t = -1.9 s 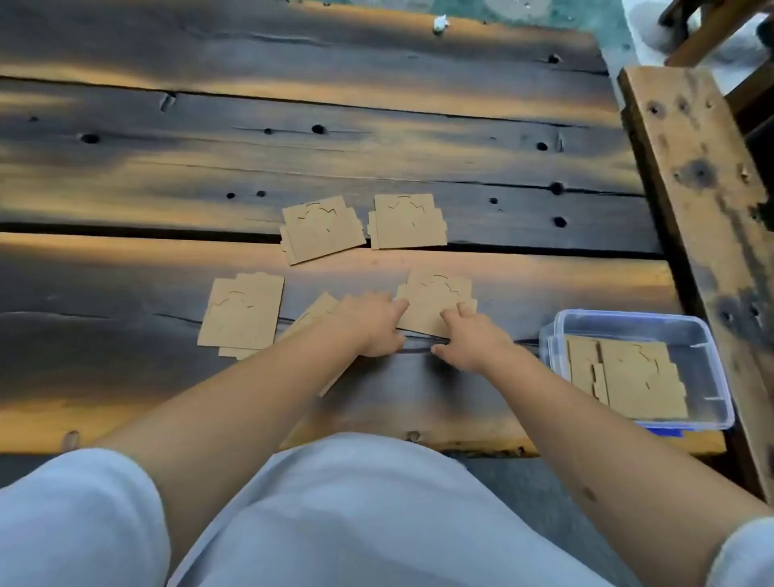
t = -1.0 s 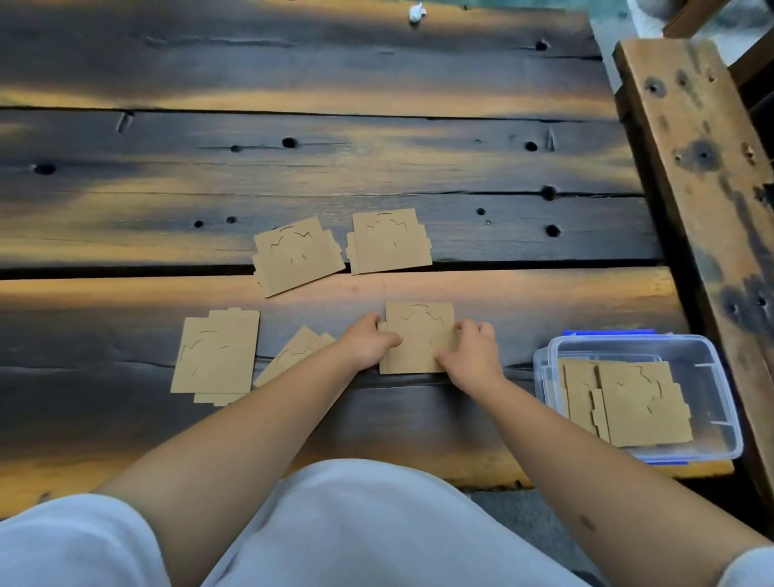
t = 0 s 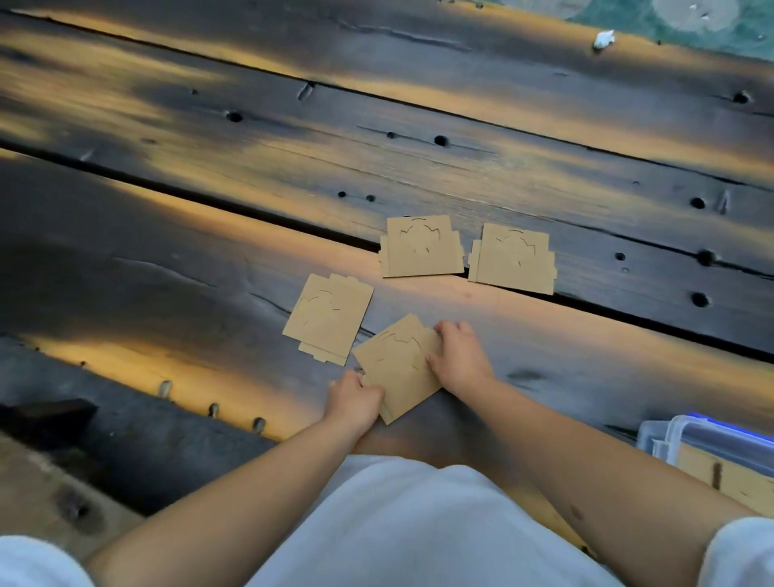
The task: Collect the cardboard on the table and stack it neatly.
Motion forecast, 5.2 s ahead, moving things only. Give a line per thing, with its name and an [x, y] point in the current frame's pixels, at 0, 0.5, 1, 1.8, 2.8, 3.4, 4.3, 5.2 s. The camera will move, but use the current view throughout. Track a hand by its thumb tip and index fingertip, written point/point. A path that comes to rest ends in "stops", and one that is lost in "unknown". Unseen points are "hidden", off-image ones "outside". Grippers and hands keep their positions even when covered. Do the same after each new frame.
brown cardboard cutout: [400, 368] [401, 369] [417, 366] [404, 330] [414, 246] [411, 257] [491, 303] [514, 259]
left hand: [377, 389]/[374, 387] [374, 382]/[370, 372] [381, 375]/[382, 365] [361, 318]/[377, 314] [395, 243]/[392, 238] [377, 249]/[385, 228] [462, 296]/[464, 272] [487, 258]/[478, 246]
right hand: [432, 351]/[435, 332] [426, 360]/[439, 338] [441, 366]/[455, 350] [430, 336]/[452, 311] [435, 252]/[453, 236] [418, 264]/[449, 253] [507, 315]/[541, 292] [531, 267]/[558, 255]

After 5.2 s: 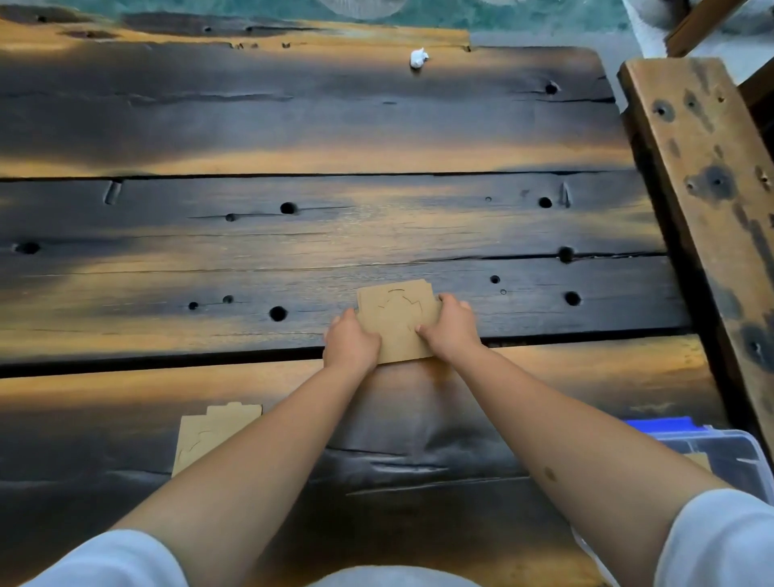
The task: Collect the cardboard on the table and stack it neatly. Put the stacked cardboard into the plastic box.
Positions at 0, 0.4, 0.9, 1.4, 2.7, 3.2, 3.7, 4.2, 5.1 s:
brown cardboard cutout: [397, 322] [398, 329] [389, 358] [327, 417] [221, 481] [254, 486] [354, 474] [364, 477] [361, 505]
brown cardboard cutout: [209, 436] [209, 436] [209, 436] [209, 436] [222, 430] [261, 438] [364, 451] [374, 449] [363, 468]
left hand: [368, 334]/[358, 318] [368, 337]/[358, 327] [365, 366]/[350, 346] [299, 431]/[289, 409] [192, 493]/[179, 462] [229, 495]/[220, 463] [324, 486]/[317, 464] [344, 502]/[335, 460] [305, 484]/[325, 480]
right hand: [415, 325]/[439, 300] [415, 333]/[440, 308] [407, 364]/[425, 332] [348, 418]/[351, 370] [240, 481]/[260, 457] [271, 492]/[293, 451] [381, 482]/[391, 462] [383, 488]/[390, 446] [395, 491]/[394, 475]

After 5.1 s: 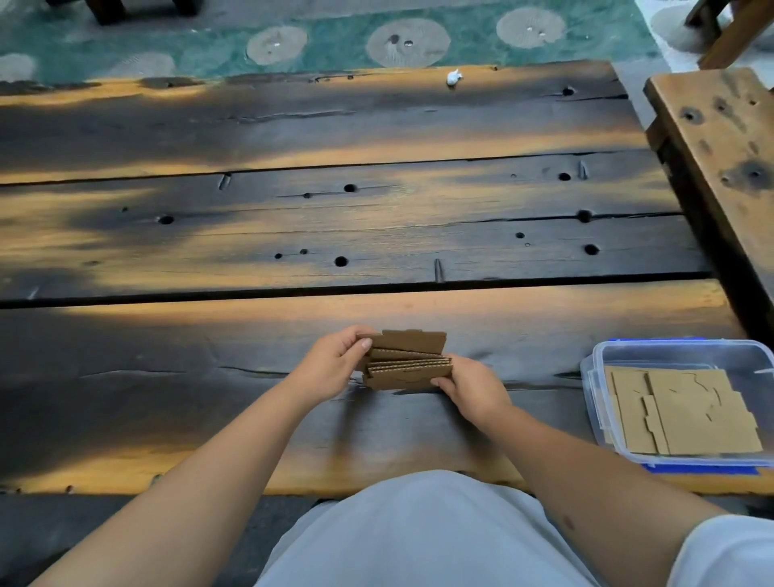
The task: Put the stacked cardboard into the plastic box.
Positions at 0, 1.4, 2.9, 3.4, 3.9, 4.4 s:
brown cardboard cutout: [406, 374] [428, 360] [416, 356] [413, 352] [422, 361] [468, 379]
left hand: [366, 340]/[380, 339] [419, 365]/[411, 350] [381, 360]/[374, 361] [376, 349]/[375, 352] [392, 364]/[385, 352] [439, 380]/[427, 370]
right hand: [433, 376]/[433, 367] [437, 371]/[448, 356] [438, 362]/[448, 354] [440, 362]/[442, 348] [449, 367]/[449, 355] [491, 381]/[491, 366]

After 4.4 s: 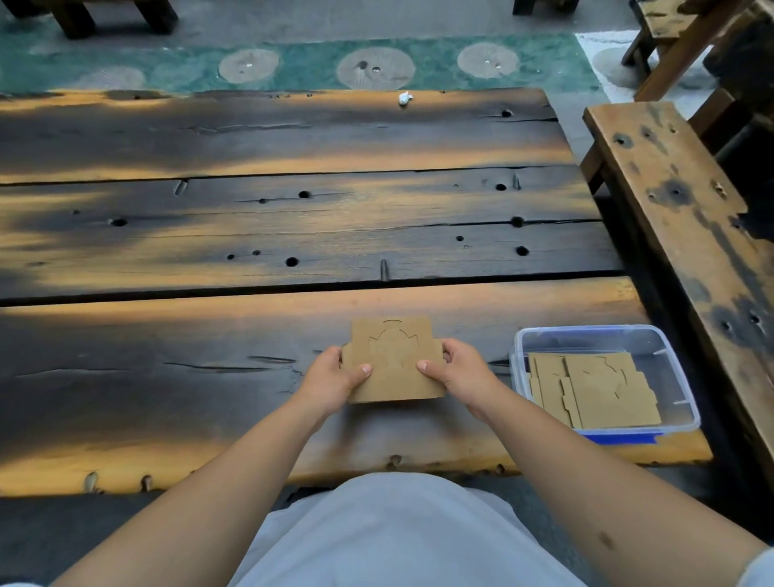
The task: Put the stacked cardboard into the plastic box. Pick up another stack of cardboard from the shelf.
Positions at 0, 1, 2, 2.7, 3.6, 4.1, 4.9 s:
brown cardboard cutout: [393, 359] [507, 405] [598, 383] [592, 387] stops
left hand: [368, 362]/[359, 354] [479, 399]/[468, 390] [563, 388]/[551, 383] [561, 389]/[534, 367] [610, 344]/[564, 286] [615, 338]/[555, 267] [627, 401]/[619, 320]
right hand: [417, 362]/[419, 350] [532, 414]/[534, 406] [617, 384]/[622, 383] [614, 389]/[625, 367] [620, 336]/[625, 279] [605, 346]/[613, 274] [643, 401]/[681, 358]

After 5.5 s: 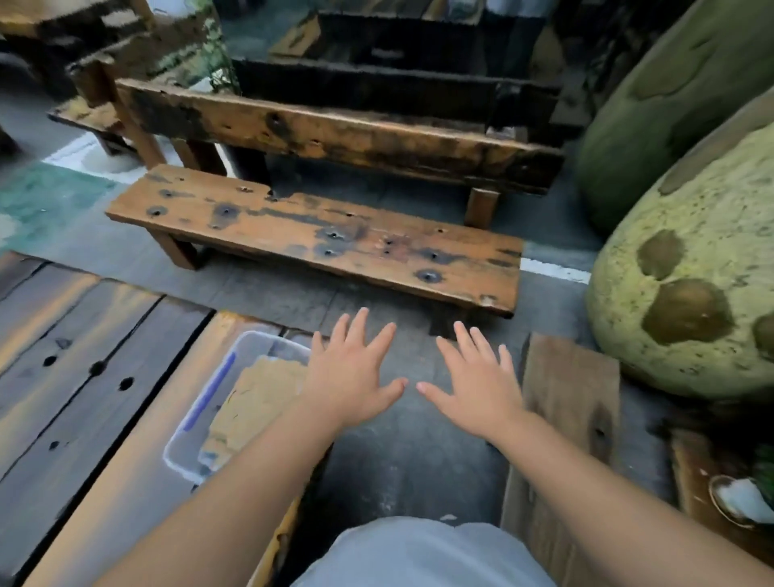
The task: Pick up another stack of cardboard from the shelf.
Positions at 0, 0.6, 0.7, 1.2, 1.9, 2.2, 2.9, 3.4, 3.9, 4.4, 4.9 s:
left hand: [407, 378]/[390, 320] [646, 405]/[646, 345] [683, 421]/[689, 363] outside outside outside unknown
right hand: [419, 382]/[440, 335] [640, 404]/[672, 383] [672, 425]/[715, 410] outside outside outside unknown

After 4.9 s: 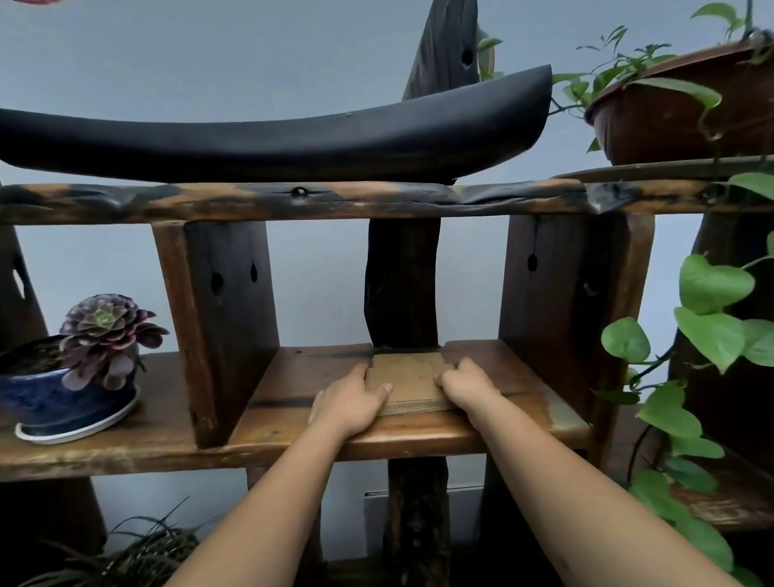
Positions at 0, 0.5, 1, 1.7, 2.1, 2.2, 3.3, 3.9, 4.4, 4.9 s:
thick stack of brown cardboard: [409, 381] [400, 370] [395, 362] [395, 366] [396, 367] [395, 366] [411, 547] outside outside outside
left hand: [389, 380]/[368, 359] [377, 381]/[353, 338] [376, 376]/[360, 344] [374, 374]/[360, 355] [378, 377]/[360, 361] [378, 378]/[359, 362] outside/[356, 538] outside outside unknown
right hand: [442, 376]/[454, 368] [418, 384]/[432, 349] [409, 381]/[431, 329] [407, 378]/[432, 343] [406, 381]/[426, 358] [406, 383]/[424, 360] outside/[447, 537] outside outside outside

